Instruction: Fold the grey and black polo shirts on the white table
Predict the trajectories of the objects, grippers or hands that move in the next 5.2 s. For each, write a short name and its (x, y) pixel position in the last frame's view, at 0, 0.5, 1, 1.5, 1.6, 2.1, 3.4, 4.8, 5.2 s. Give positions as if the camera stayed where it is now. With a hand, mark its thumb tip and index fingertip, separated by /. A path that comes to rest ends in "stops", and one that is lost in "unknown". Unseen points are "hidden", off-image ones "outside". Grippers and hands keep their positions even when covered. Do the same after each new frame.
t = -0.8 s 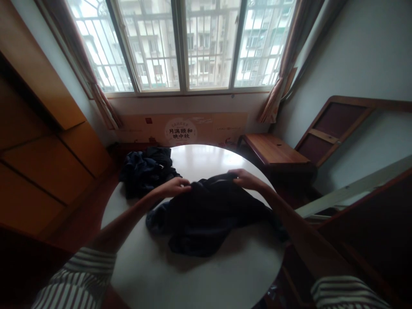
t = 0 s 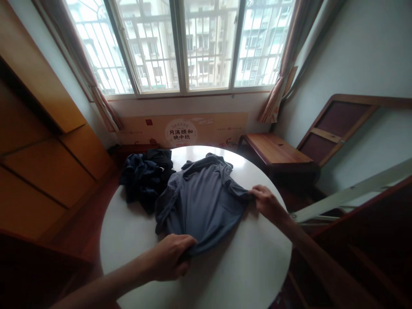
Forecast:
grey polo shirt: (203, 204) (195, 224) (195, 231) (191, 198) (193, 182) (190, 196) (190, 194) (208, 203) (213, 203)
left hand: (184, 260)/(196, 252) (204, 182)/(204, 186) (203, 189)/(208, 191) (172, 165)/(171, 167) (179, 147)/(179, 146) (189, 252)/(194, 233) (127, 236)/(124, 237) (210, 168)/(208, 163) (213, 216)/(215, 201)
right hand: (258, 196)/(247, 195) (203, 253)/(182, 244) (221, 194)/(218, 186) (241, 131)/(236, 134) (225, 128)/(225, 130) (210, 218)/(206, 207) (243, 225)/(233, 222) (222, 195)/(218, 191) (241, 236)/(237, 230)

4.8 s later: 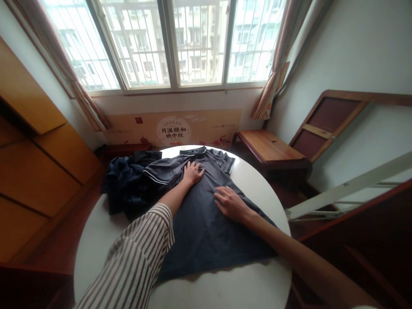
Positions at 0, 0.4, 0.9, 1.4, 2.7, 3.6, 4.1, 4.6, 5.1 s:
grey polo shirt: (203, 210) (209, 211) (207, 225) (210, 218) (214, 217) (207, 231) (204, 220) (208, 221) (209, 226)
left hand: (204, 170)/(202, 164) (208, 226)/(210, 208) (199, 229)/(204, 221) (207, 171)/(203, 164) (208, 171)/(203, 162) (204, 200)/(206, 198) (150, 302)/(165, 292) outside/(148, 298) outside
right hand: (218, 201)/(214, 196) (240, 248)/(235, 240) (231, 235)/(232, 242) (230, 169)/(238, 164) (221, 159)/(224, 155) (267, 307)/(249, 275) (311, 291)/(279, 279) (324, 282)/(295, 273) (317, 280)/(298, 280)

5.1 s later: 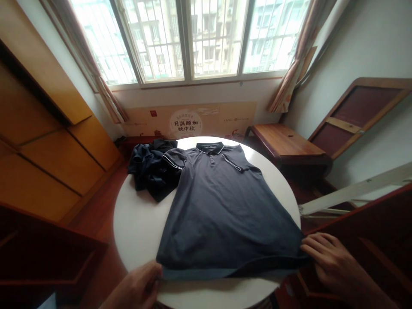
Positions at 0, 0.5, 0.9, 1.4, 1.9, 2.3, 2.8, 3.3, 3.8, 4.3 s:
left hand: (154, 280)/(162, 277) (175, 156)/(167, 157) (176, 135)/(174, 134) (193, 157)/(188, 152) (189, 147)/(185, 144) (204, 159)/(199, 153) (205, 158)/(198, 152) (206, 158)/(200, 152) (206, 156)/(200, 150) (197, 261)/(200, 235)
right hand: (320, 255)/(301, 253) (186, 192)/(184, 180) (174, 202)/(172, 190) (174, 203)/(172, 190) (174, 202)/(171, 187) (175, 202)/(173, 188) (215, 155)/(214, 156) (223, 150)/(224, 147) (225, 161)/(224, 156) (259, 260)/(249, 241)

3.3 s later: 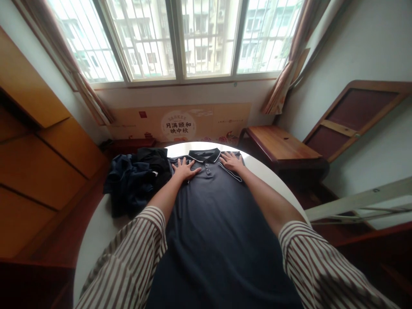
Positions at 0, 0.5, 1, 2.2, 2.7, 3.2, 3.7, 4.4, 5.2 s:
grey polo shirt: (216, 219) (216, 219) (216, 219) (221, 222) (220, 221) (221, 226) (220, 228) (218, 232) (221, 237)
left hand: (200, 168)/(193, 160) (200, 166)/(193, 158) outside/(195, 291) outside outside/(163, 295) outside outside outside (181, 185)/(182, 173)
right hand: (220, 158)/(220, 154) (222, 173)/(221, 166) outside/(262, 295) outside/(267, 301) (316, 306)/(283, 284) (365, 305)/(332, 270) outside outside/(332, 298) outside/(141, 292)

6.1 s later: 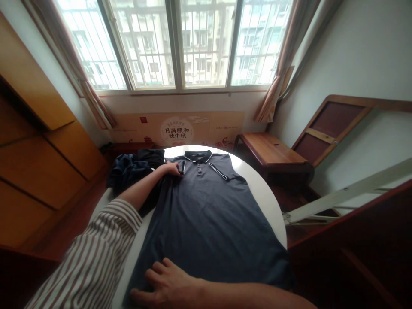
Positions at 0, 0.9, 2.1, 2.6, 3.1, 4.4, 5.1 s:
grey polo shirt: (206, 216) (206, 216) (205, 212) (204, 211) (199, 87) (205, 222) (205, 222)
bunch of black and navy shirts: (134, 170) (134, 170) (134, 170) (134, 170) (134, 170) (135, 179) (131, 183)
left hand: (185, 179)/(178, 170) (170, 162)/(167, 158) (117, 294)/(138, 284) (133, 265)/(138, 262) (125, 37)/(126, 52) (159, 175)/(158, 171) (154, 190)/(154, 184)
right hand: outside/(133, 293) outside (301, 285)/(274, 272) (278, 269)/(266, 261) (304, 57)/(275, 102) (209, 194)/(208, 183) unknown

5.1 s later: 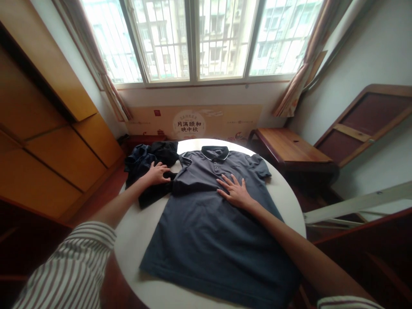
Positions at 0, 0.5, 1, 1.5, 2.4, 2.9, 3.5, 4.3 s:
grey polo shirt: (218, 215) (218, 215) (218, 215) (218, 215) (220, 205) (218, 214) (220, 213) (222, 211)
left hand: (171, 179)/(171, 174) (166, 176)/(166, 175) (205, 164)/(200, 158) (200, 157)/(195, 152) (159, 265)/(168, 267) (211, 164)/(212, 161) (213, 162)/(211, 155) unknown

